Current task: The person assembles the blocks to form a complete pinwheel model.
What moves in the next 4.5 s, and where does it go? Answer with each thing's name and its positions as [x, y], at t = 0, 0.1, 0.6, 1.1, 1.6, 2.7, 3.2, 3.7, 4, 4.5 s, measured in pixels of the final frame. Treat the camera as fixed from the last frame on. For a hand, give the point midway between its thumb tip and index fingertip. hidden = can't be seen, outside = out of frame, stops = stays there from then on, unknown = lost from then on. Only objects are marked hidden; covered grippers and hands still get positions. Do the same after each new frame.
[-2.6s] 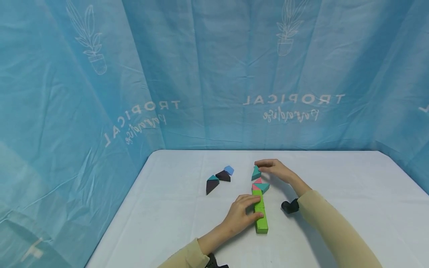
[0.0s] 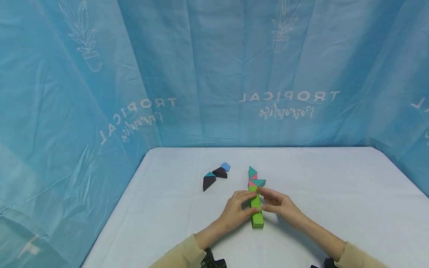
light blue triangular block: [226, 166] [226, 166] [226, 166] [226, 166] [227, 168] [228, 171] [227, 172] [227, 172] [234, 168] [241, 176]
left hand: [253, 200] [254, 200] [254, 200] [232, 166] [221, 162] [223, 168] [226, 170] [225, 172] [231, 169] [237, 174]

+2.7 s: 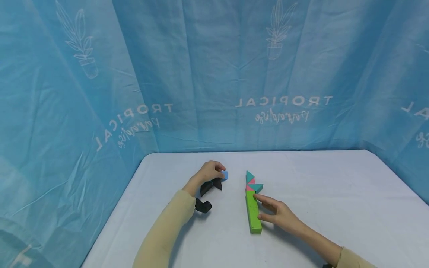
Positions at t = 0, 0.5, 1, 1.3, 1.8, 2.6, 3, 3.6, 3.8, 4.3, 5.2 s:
light blue triangular block: [225, 176] [224, 176] [224, 176] [231, 172] [238, 180] [237, 183] [236, 183] [239, 185] [240, 185] [241, 184] [243, 181]
left hand: [220, 173] [223, 174] [222, 176] [228, 173] [234, 178] [235, 181] [235, 178] stops

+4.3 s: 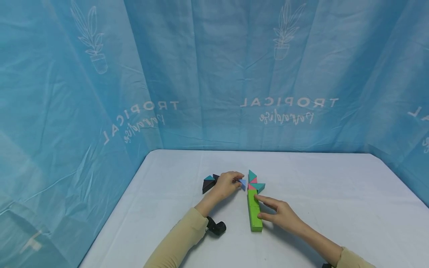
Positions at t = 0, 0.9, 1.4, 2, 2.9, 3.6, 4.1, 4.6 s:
dark brown triangular block: [208, 185] [208, 185] [208, 185] [208, 185] [208, 185] [204, 186] [203, 176] [233, 179]
left hand: [238, 179] [239, 176] [239, 175] [239, 174] [204, 179] [199, 184] [199, 174] [227, 176]

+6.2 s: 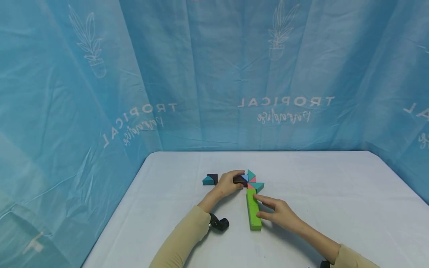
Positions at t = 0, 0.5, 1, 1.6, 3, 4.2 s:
small teal triangular block: [208, 181] [208, 181] [208, 181] [208, 181] [217, 173] [230, 189]
left hand: [239, 177] [240, 176] [214, 159] [203, 173] [214, 172] [223, 186]

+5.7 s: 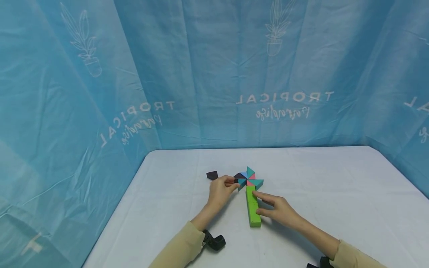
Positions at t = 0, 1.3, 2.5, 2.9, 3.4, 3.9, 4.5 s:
dark brown triangular block: [212, 175] [212, 175] [225, 179] [237, 183] [239, 188] [239, 195] [241, 190]
left hand: [232, 181] [207, 173] [220, 179] [231, 184] [234, 189] [235, 195] [236, 192]

